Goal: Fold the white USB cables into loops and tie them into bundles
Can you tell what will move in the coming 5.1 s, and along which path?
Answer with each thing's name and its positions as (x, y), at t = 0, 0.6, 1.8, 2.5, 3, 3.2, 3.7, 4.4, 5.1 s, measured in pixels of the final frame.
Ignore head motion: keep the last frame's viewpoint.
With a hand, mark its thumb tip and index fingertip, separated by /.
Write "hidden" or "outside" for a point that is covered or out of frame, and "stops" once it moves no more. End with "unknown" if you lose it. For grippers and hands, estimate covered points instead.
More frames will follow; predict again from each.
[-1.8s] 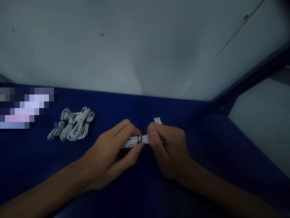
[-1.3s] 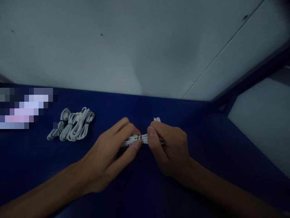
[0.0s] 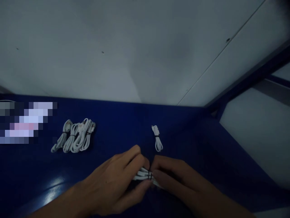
white USB cable bundle with black tie: (149, 176) (167, 137) (163, 140) (162, 143) (167, 145) stops
looped white USB cable: hidden hidden hidden hidden hidden hidden hidden (113, 137) (137, 138)
left hand: (145, 179)/(146, 178) (139, 151)/(141, 138) (139, 156)/(143, 140) (92, 130)/(83, 127) (91, 130)/(86, 127) (86, 128)/(82, 123) (78, 128)/(74, 125) (119, 139)/(115, 141) (141, 151)/(140, 142)
right hand: (157, 182)/(154, 188) (164, 139)/(168, 145) (162, 135)/(164, 142) (157, 142)/(162, 157) (125, 155)/(137, 169) (124, 154)/(132, 166) (127, 157)/(131, 168) (132, 151)/(134, 162) (138, 142)/(141, 152)

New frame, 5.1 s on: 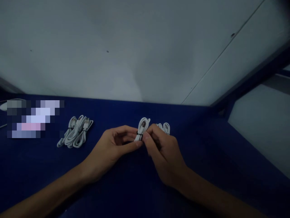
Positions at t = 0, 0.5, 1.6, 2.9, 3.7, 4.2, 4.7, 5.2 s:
looped white USB cable: (141, 131) (141, 131) (135, 135) (132, 134) (132, 133) (130, 131) (130, 131) (135, 131)
left hand: (145, 145)/(144, 136) (143, 144)/(142, 127) unknown
right hand: (142, 136)/(145, 147) (143, 134)/(144, 143) (132, 147)/(136, 144) (143, 137)/(140, 145) (147, 131)/(145, 130) (146, 130)/(144, 130) (145, 131)/(144, 133) (143, 133)/(144, 138)

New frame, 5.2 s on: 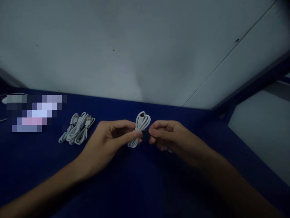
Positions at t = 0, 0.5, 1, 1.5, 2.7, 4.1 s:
looped white USB cable: (139, 129) (134, 126) (138, 129) (137, 128) (136, 129) (125, 114)
left hand: (144, 133)/(147, 138) (137, 123)/(141, 130) (144, 136)/(140, 137) (142, 130)/(143, 134) (140, 131)/(139, 135) (131, 116)/(130, 118)
right hand: (146, 131)/(147, 136) (142, 133)/(143, 138) (150, 128)/(148, 130) (145, 132)/(147, 136) (148, 132)/(143, 137) (157, 117)/(155, 120)

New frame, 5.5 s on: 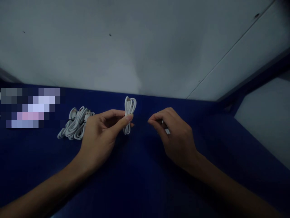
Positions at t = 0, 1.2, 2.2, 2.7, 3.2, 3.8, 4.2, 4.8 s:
looped white USB cable: (129, 115) (136, 120) (150, 146) (113, 116) (113, 117) (118, 118) (123, 123) (128, 128)
left hand: (137, 115)/(134, 120) (141, 122)/(145, 117) (151, 151)/(146, 118) (133, 122)/(131, 124) (135, 117)/(134, 126) (131, 113)/(132, 118) (126, 113)/(137, 115) (129, 116)/(146, 119)
right hand: (150, 120)/(150, 125) (142, 124)/(142, 130) (150, 117)/(149, 122) (152, 118)/(153, 123) (144, 131)/(144, 137) (148, 133)/(154, 138) (157, 117)/(155, 129) (147, 131)/(152, 135)

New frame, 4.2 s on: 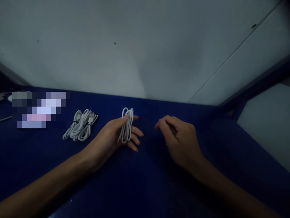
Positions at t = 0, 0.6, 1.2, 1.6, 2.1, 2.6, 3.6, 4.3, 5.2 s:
looped white USB cable: (126, 125) (132, 130) (133, 133) (137, 136) (138, 140) (140, 136) (144, 137) (143, 136) (141, 134)
left hand: (130, 115)/(140, 118) (133, 119)/(150, 122) (135, 120)/(149, 127) (143, 121)/(155, 130) (143, 121)/(158, 136) (147, 129)/(149, 120) (146, 126)/(146, 130) (150, 129)/(144, 129) (145, 125)/(142, 125)
right hand: (160, 120)/(158, 132) (150, 133)/(154, 138) (153, 126)/(156, 130) (152, 125)/(144, 126) (148, 126)/(144, 126) (143, 134)/(145, 131) (141, 139)/(142, 135) (145, 136)/(146, 129) (144, 130)/(140, 129)

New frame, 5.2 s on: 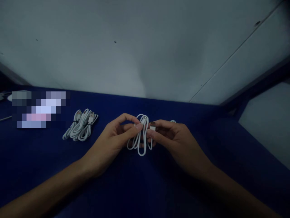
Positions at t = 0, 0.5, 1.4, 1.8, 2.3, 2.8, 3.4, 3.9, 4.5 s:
looped white USB cable: (142, 134) (140, 134) (143, 136) (143, 133) (146, 133) stops
left hand: (145, 126)/(142, 125) (145, 124)/(139, 122) (147, 131)/(147, 126) (145, 126)/(142, 111) (145, 127)/(146, 114) (143, 123)/(143, 121) (144, 125)/(148, 121) (144, 125)/(148, 124) (144, 125)/(148, 125)
right hand: (145, 131)/(140, 130) (145, 131)/(152, 142) (142, 137)/(137, 139) (147, 129)/(141, 129) (150, 127)/(143, 127) (146, 131)/(140, 131) (149, 126)/(143, 129) (149, 126)/(143, 139) (148, 128)/(143, 143)

